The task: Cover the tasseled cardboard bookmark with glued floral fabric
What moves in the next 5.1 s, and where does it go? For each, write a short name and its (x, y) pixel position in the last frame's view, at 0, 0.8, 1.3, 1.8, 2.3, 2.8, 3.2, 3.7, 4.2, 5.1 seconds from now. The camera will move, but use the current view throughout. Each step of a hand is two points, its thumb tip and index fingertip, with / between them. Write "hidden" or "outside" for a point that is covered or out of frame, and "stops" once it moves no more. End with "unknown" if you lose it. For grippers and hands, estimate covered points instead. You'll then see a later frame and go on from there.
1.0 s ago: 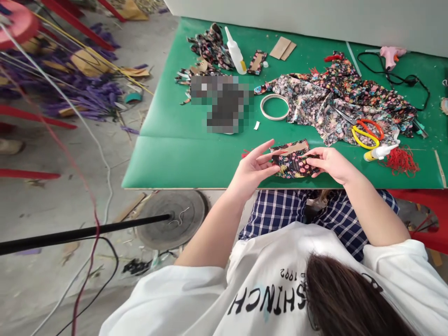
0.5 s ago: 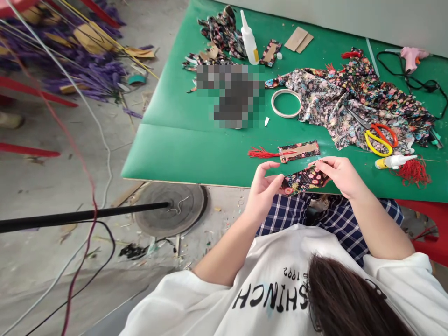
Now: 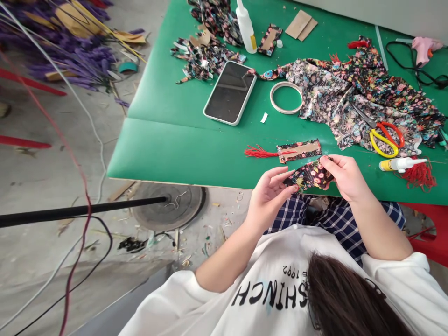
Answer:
floral fabric cover piece: (308, 176) (299, 153) (298, 152) (298, 151) (299, 148) (299, 148) (299, 148) (297, 150) (301, 148) (306, 162)
cardboard bookmark with red tassel: (299, 150) (299, 150) (299, 150) (299, 150) (299, 150) (299, 150) (299, 150) (295, 151) (300, 149) (305, 163)
left hand: (298, 190)/(289, 172) (286, 154)/(290, 147) (285, 151)/(287, 141) (286, 151)/(286, 140) (262, 155)/(260, 131) (320, 176)/(308, 143) (295, 172)/(289, 145) (270, 157)/(272, 148) (282, 150)/(282, 152) (285, 163)/(286, 142)
right hand: (317, 157)/(319, 172) (313, 144)/(316, 150) (308, 139)/(312, 143) (308, 139)/(314, 143) (337, 144)/(329, 140) (324, 159)/(318, 141) (292, 175)/(296, 142) (309, 170)/(312, 140) (311, 153)/(300, 143) (340, 151)/(330, 142)

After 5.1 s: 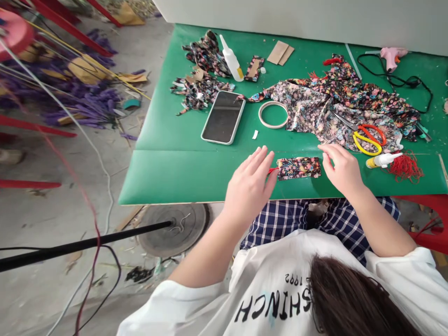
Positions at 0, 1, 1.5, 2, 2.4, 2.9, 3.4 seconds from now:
left hand: (276, 171)/(275, 153) (304, 146)/(299, 124) (312, 137)/(317, 122) (312, 138)/(316, 129) (311, 137)/(315, 131) (311, 138)/(314, 133) (311, 138)/(313, 138)
right hand: (326, 154)/(316, 148) (341, 170)/(331, 153) (336, 167)/(324, 157) (313, 174)/(306, 161) (308, 179)/(305, 162) (307, 182)/(305, 163) (306, 183)/(306, 163)

